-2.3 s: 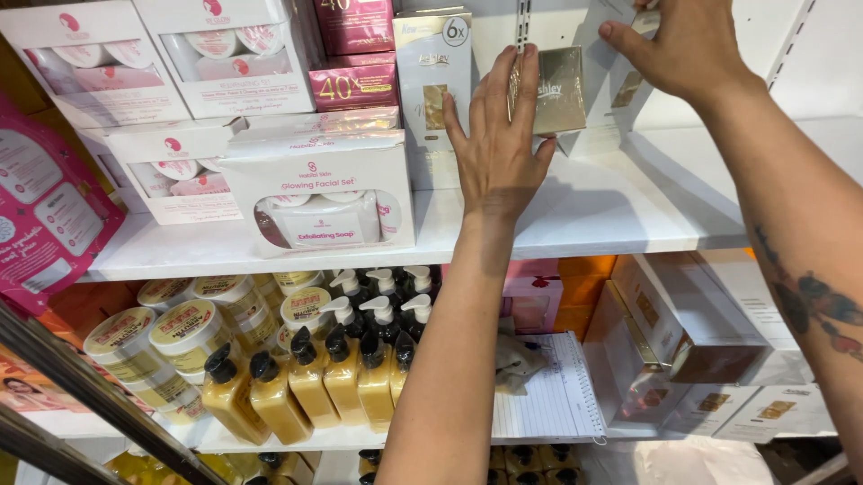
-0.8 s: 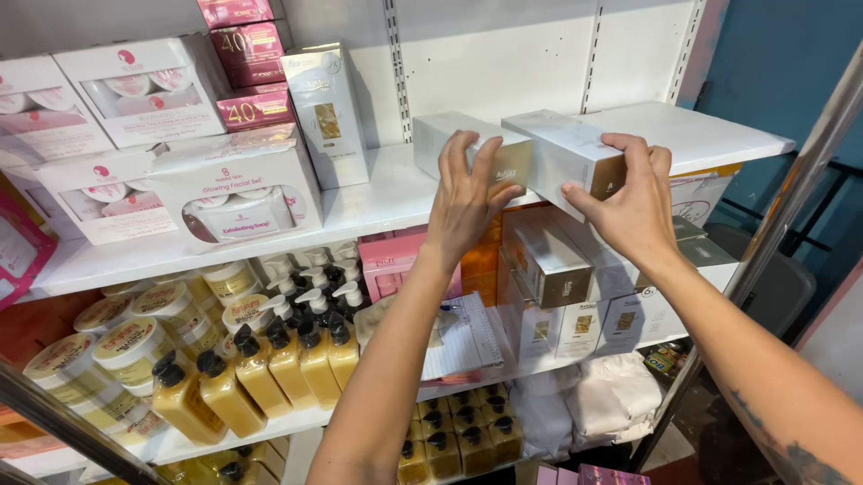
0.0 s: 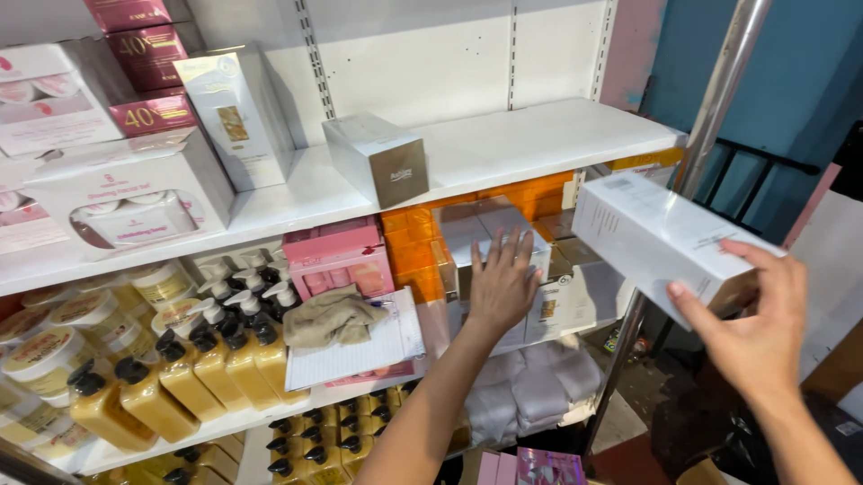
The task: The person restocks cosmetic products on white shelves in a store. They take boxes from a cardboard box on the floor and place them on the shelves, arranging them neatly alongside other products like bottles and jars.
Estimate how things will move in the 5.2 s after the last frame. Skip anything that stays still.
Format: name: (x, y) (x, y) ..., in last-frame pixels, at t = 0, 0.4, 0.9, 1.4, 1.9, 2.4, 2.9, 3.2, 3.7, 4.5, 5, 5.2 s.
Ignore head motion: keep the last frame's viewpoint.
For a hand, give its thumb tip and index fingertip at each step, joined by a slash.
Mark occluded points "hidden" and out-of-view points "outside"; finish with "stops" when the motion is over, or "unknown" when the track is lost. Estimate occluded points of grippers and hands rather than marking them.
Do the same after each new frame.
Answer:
white and gold Ashley box: (667, 242) (617, 255) (570, 231) (561, 229) stops
white and gold Ashley box: (375, 159) (375, 159) (375, 159) (375, 159) (375, 159) (375, 159) (381, 146) (393, 152) (592, 187) (668, 250) (614, 230) (608, 227)
left hand: (541, 272)/(527, 234) (538, 281)/(531, 245) (536, 278)/(534, 245) (536, 279)/(536, 247) (524, 261)/(529, 226) (362, 169)/(340, 137) (366, 177)/(345, 150) (365, 177)/(345, 152) (374, 179)/(338, 145) (584, 257)/(569, 230) (584, 257)/(573, 234) (588, 256)/(576, 234)
right hand: (674, 292)/(725, 257) (613, 291)/(646, 259) (561, 266)/(587, 235) (570, 252)/(572, 227) (539, 235)/(573, 187) (391, 195)/(429, 113) (382, 178)/(419, 116) (400, 178)/(430, 130) (602, 228)/(656, 181) (666, 284)/(706, 255) (609, 263)/(641, 237) (602, 262)/(633, 233)

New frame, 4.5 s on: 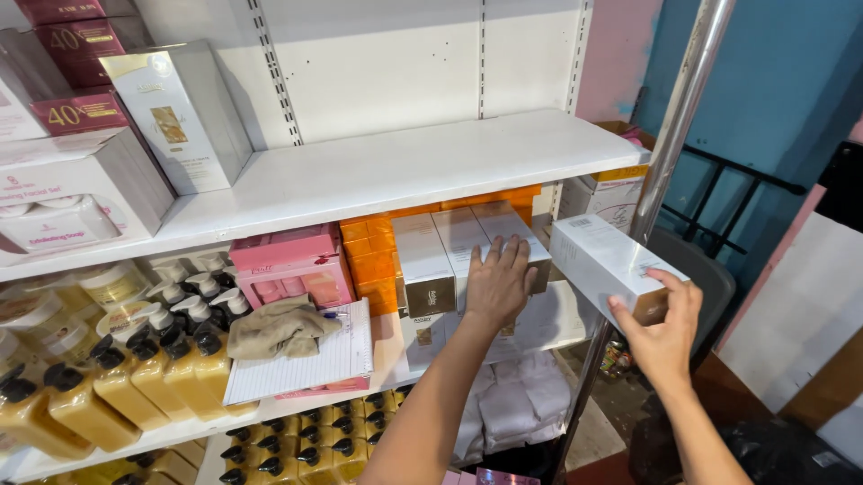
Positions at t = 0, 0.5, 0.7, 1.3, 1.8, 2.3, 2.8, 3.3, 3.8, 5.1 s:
white and gold Ashley box: (614, 267) (566, 242) (562, 239) (565, 238) (538, 240) stops
white and gold Ashley box: (175, 120) (175, 120) (175, 120) (175, 120) (175, 120) (175, 120) (175, 120) (127, 112) (171, 107) (300, 152)
left hand: (534, 270)/(521, 241) (533, 270)/(524, 246) (535, 269)/(527, 245) (549, 272)/(535, 239) (437, 230)/(419, 185) (230, 170)/(188, 131) (216, 175)/(159, 139) (206, 172)/(132, 140) (209, 173)/(145, 125) (236, 179)/(189, 158)
right hand: (611, 303)/(651, 273) (560, 277)/(592, 251) (555, 275)/(585, 246) (568, 265)/(599, 233) (527, 255)/(564, 206) (313, 209)/(334, 133) (153, 124)/(141, 59) (140, 116)/(110, 53) (201, 123)/(176, 30) (230, 143)/(206, 70)

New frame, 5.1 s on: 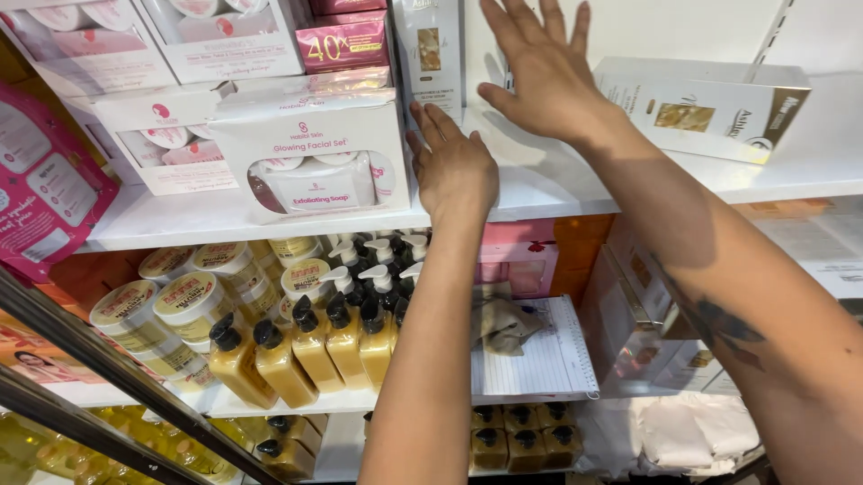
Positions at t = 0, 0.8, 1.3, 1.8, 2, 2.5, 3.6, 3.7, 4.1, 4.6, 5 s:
white and gold Ashley box: (429, 51) (431, 71) (441, 60) (532, 90) (616, 116) (693, 154) outside outside outside outside outside
left hand: (475, 135)/(425, 106) (474, 130)/(424, 104) (479, 128)/(419, 102) (463, 145)/(436, 86) (477, 138)/(452, 90) (489, 135)/(467, 96) (735, 270)/(684, 171) (783, 323)/(745, 215) outside/(766, 439) outside outside
right hand: (485, 92)/outside (429, 52)/(445, 31) (459, 88)/(460, 16) (573, 147)/(615, 25) (644, 174)/(748, 43) (732, 187)/(846, 76) outside outside outside outside outside

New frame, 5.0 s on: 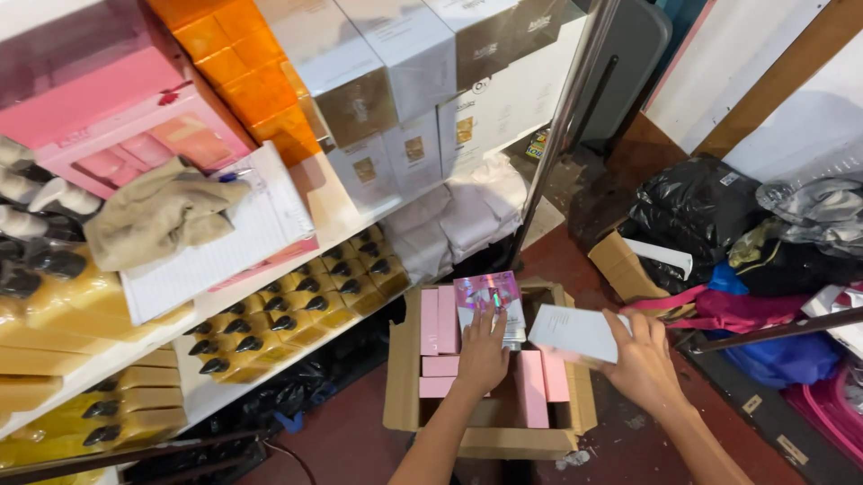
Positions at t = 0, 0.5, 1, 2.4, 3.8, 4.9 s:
white and gold Ashley box: (577, 334) (558, 296) (555, 306) (520, 382) (498, 364) (502, 380)
left hand: (505, 349)/(501, 311) (508, 350)/(507, 322) (507, 354)/(507, 325) (473, 401)/(477, 389) (472, 396)/(453, 347) (475, 286)/(407, 211)
right hand: (604, 364)/(605, 310) (569, 321)/(578, 280) (562, 333)/(574, 296) (545, 404)/(527, 363) (526, 385)/(506, 338) (504, 238)/(512, 182)

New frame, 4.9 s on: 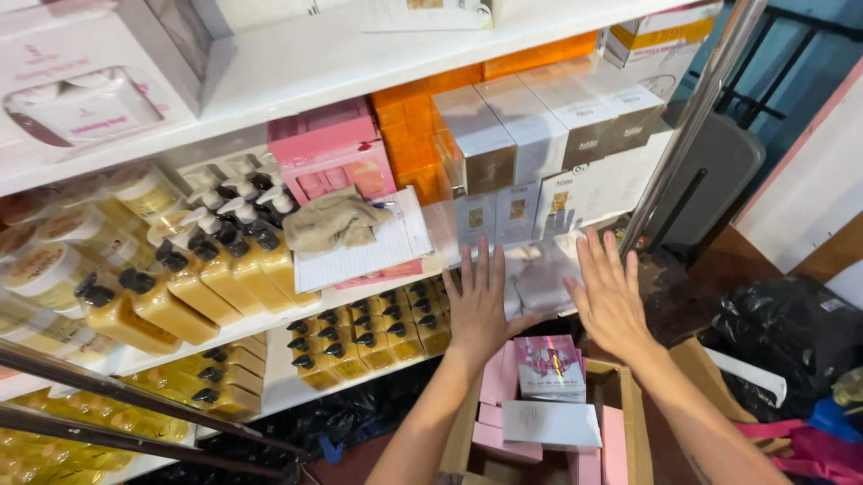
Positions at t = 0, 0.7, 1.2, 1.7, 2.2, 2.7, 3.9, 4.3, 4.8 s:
white and gold Ashley box: (426, 12) (426, 12) (426, 12) (426, 12) outside outside outside (528, 10) (608, 196)
left hand: (538, 322)/(494, 247) (484, 115)/(420, 16) (468, 31)/outside (468, 20)/outside (465, 22)/outside (468, 21)/outside outside (463, 25)/outside (583, 172)/(576, 120)
right hand: (570, 284)/(583, 239) (502, 74)/(525, 11) outside outside outside outside (549, 20)/outside (604, 57)/outside (660, 222)/(711, 146)

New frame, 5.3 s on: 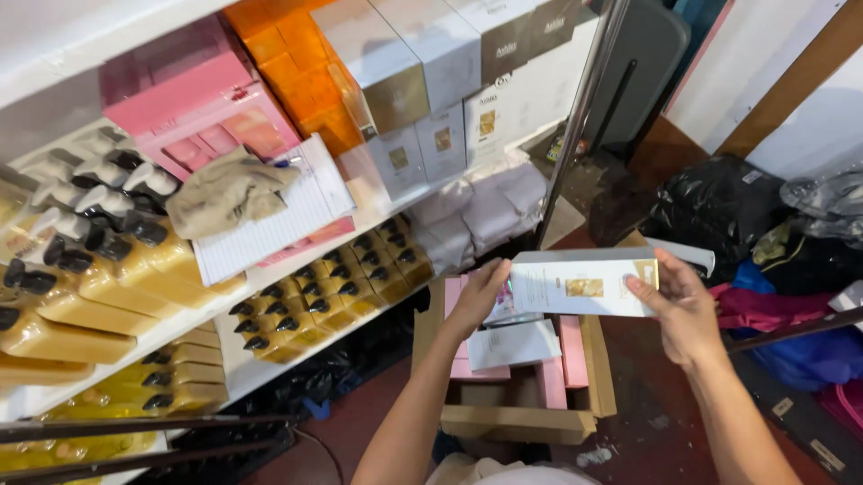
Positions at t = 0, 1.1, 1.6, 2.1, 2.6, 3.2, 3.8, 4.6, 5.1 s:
white and gold Ashley box: (584, 283) (509, 323) (503, 326) (503, 326) (503, 326) (503, 326) (503, 326) (503, 326) hidden
left hand: (504, 265)/(502, 259) (474, 318)/(456, 330) (484, 303)/(454, 276) (417, 281)/(377, 258) outside outside outside outside outside
right hand: (634, 280)/(649, 249) (539, 308)/(544, 299) (520, 316)/(524, 281) (481, 286)/(482, 247) (263, 204)/(262, 116) outside outside outside outside

